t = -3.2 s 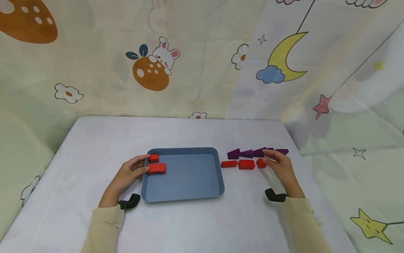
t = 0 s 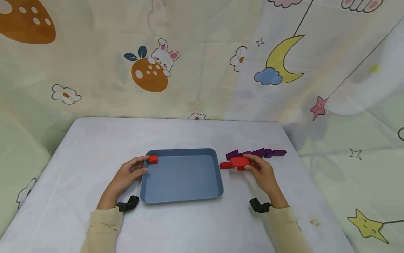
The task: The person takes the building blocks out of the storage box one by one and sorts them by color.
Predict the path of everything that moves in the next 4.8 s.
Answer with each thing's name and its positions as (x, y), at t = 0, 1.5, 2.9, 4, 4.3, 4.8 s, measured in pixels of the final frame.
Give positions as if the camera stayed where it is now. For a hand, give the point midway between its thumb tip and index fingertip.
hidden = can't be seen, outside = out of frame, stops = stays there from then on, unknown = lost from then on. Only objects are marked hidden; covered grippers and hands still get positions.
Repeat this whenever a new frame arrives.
red rectangular block: (240, 162) (273, 163) stops
small red cube: (153, 160) (153, 160) (153, 160) (173, 157) (193, 156) (228, 159)
right hand: (246, 162) (282, 157) (170, 156) (173, 158) (193, 158) (229, 159)

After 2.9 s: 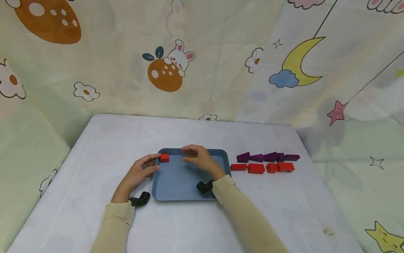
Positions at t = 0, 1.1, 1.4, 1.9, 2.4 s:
small red cube: (164, 158) (185, 156) (205, 156) (240, 160) (270, 163)
right hand: (182, 155) (185, 158) (205, 158) (241, 161) (271, 163)

